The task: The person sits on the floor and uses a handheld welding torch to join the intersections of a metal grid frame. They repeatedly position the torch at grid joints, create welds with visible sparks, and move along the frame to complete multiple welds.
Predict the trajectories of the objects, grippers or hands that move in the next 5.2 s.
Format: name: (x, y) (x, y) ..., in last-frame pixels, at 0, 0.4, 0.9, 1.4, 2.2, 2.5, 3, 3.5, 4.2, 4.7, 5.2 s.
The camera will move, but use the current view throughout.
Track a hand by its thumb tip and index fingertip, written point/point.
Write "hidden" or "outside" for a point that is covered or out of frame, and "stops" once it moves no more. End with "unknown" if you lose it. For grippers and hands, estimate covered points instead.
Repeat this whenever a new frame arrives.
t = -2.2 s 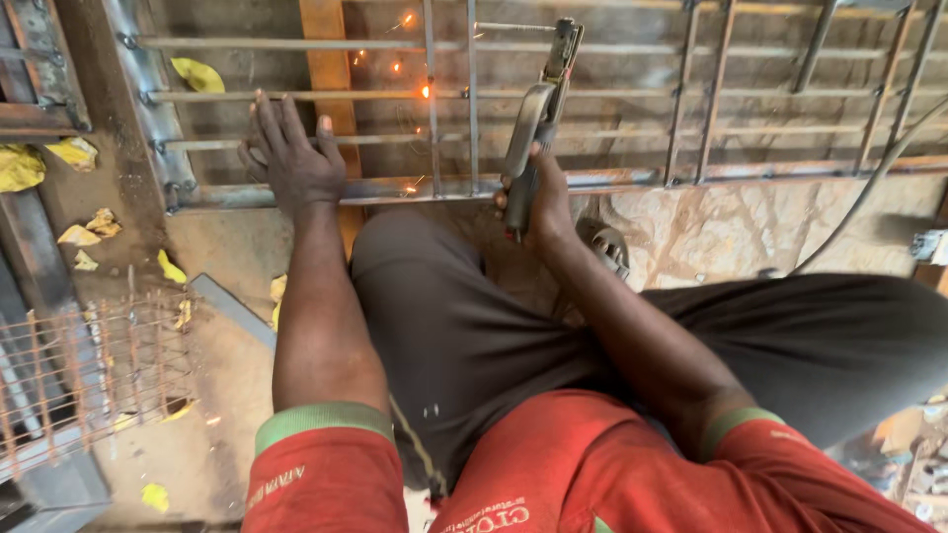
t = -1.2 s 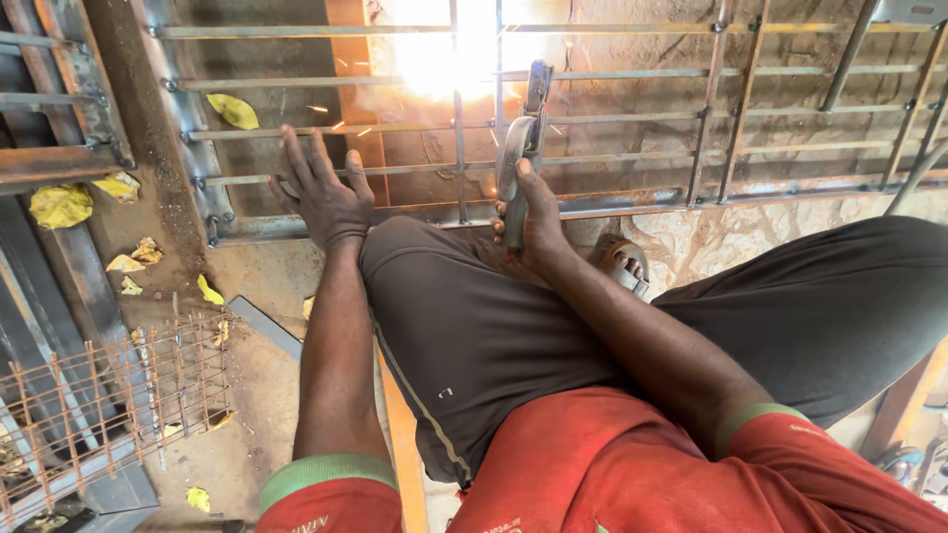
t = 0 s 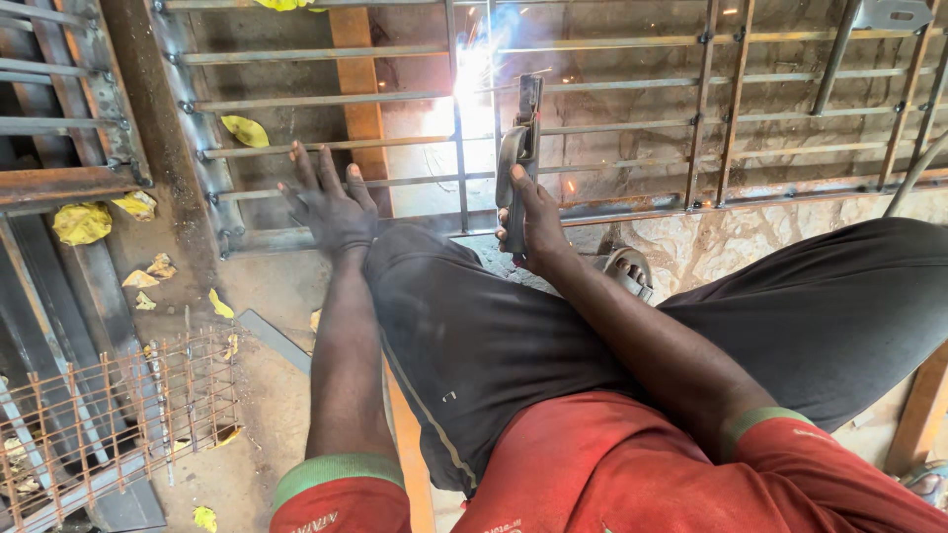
welding torch (electrode holder) with red jaw: (521, 160) (544, 156) (554, 162) (551, 163) (556, 169) (556, 167) (506, 140) (455, 112) stops
left hand: (352, 166)/(321, 144) (352, 172)/(324, 150) (354, 172)/(328, 151) (353, 171)/(327, 152) (357, 170)/(331, 151) (357, 169)/(329, 148) (346, 162)/(316, 143) (333, 161)/(306, 143) stops
right hand: (518, 168)/(509, 188) (537, 172)/(525, 190) (555, 166)/(531, 187) (555, 167)/(533, 190) (567, 166)/(536, 191) (565, 162)/(532, 187) (529, 160)/(527, 166) (464, 175)/(488, 116) stops

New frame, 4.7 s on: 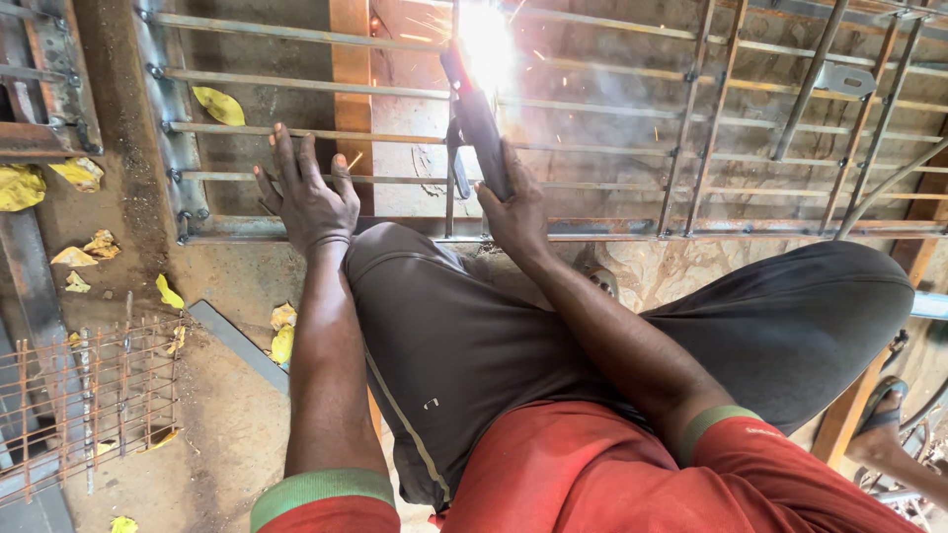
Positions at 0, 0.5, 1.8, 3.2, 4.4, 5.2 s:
welding torch (electrode holder) with red jaw: (476, 118) (477, 115) (450, 119) (569, 71) (550, 75) (550, 74)
right hand: (480, 185)/(510, 131) (482, 186)/(513, 128) (465, 180)/(480, 122) (579, 86)/(549, 101) (551, 82)/(532, 103) (546, 85)/(533, 105)

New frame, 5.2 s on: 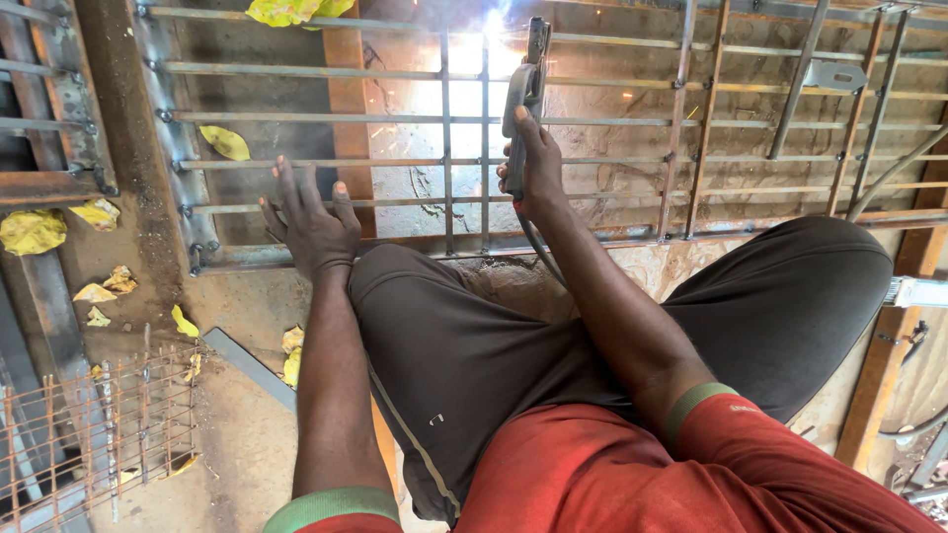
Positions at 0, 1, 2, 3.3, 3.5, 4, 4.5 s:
welding torch (electrode holder) with red jaw: (526, 101) (484, 82) (501, 80) (861, 291) outside outside outside
left hand: (340, 184)/(309, 163) (338, 178)/(305, 157) (351, 176)/(316, 153) (428, 270)/(382, 245) (395, 293)/(358, 268) (399, 297)/(366, 274) (488, 280)/(453, 247)
right hand: (521, 113)/(514, 129) (479, 99)/(476, 116) (494, 92)/(489, 108) (872, 334)/(819, 308) outside/(939, 384) (933, 453)/(913, 430) outside

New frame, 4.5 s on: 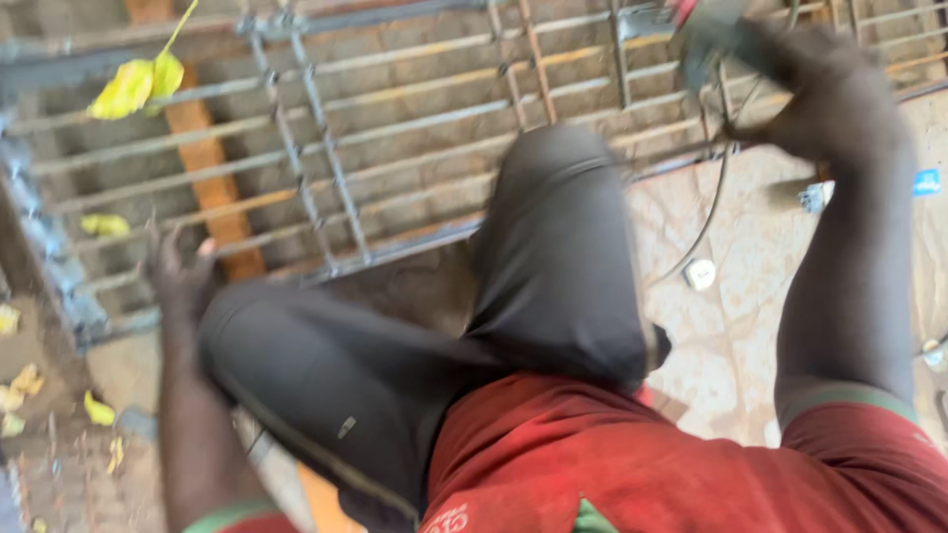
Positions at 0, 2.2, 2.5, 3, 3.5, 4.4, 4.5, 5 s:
welding torch (electrode holder) with red jaw: (726, 37) outside outside outside outside outside stops
left hand: (221, 233)/(184, 212) outside outside outside outside outside outside outside
right hand: (732, 131)/(754, 50) outside outside outside outside outside stops

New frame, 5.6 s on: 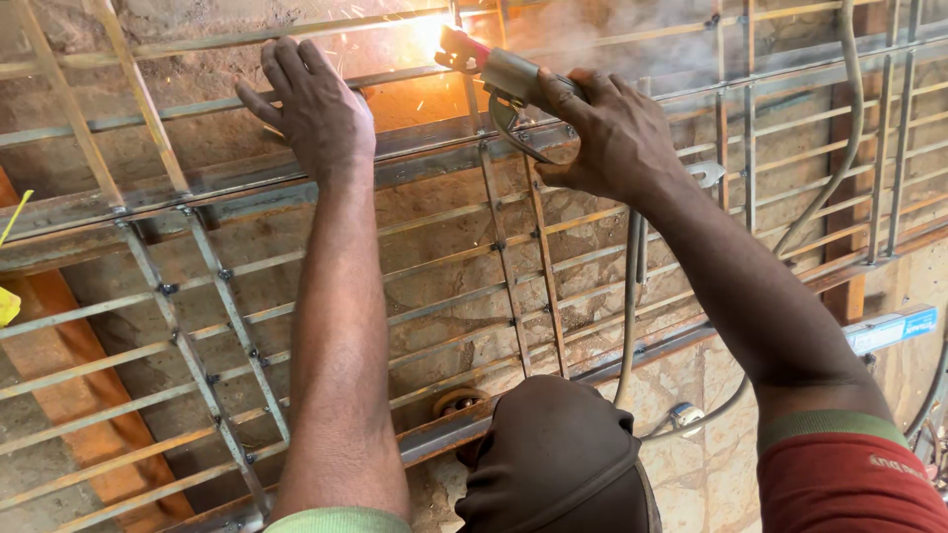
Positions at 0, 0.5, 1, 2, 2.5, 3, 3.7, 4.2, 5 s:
welding torch (electrode holder) with red jaw: (518, 78) (525, 82) (524, 79) (692, 332) (584, 421) (569, 424) outside outside outside
thin grey welding rod: hidden hidden hidden hidden hidden hidden (840, 427) (548, 469) (417, 334)
left hand: (333, 83)/(299, 37) (364, 87)/(303, 39) (362, 84)/(307, 34) (643, 382)/(628, 358) (568, 431)/(596, 421) (557, 468)/(575, 455) outside outside outside
right hand: (546, 184)/(543, 73) (546, 186)/(548, 74) (544, 183)/(548, 72) (742, 411)/(736, 331) unknown

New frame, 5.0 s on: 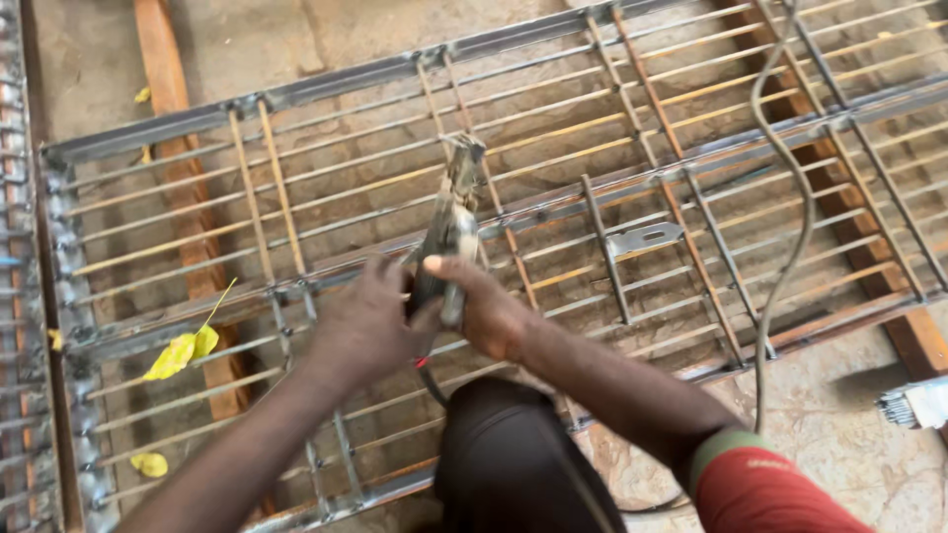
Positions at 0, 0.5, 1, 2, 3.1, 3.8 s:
welding torch (electrode holder) with red jaw: (452, 230) (360, 205) (331, 227) (335, 237) (555, 162) (520, 141)
thin grey welding rod: (343, 326) (217, 214) (124, 269) (147, 267) (479, 121) (470, 106)
thin grey welding rod: (378, 281) (318, 214) (292, 250) (298, 262) (431, 294) (431, 294)
left hand: (430, 307)/(404, 268) (211, 257)/(201, 236) (142, 263)/(124, 257) (168, 263)/(148, 253) (387, 170)/(370, 152) (359, 164)/(366, 149)
right hand: (436, 265)/(412, 272) (350, 253)/(395, 208) (318, 267)/(346, 254) (332, 296)/(366, 235) (530, 200)/(578, 152) (498, 189)/(540, 138)

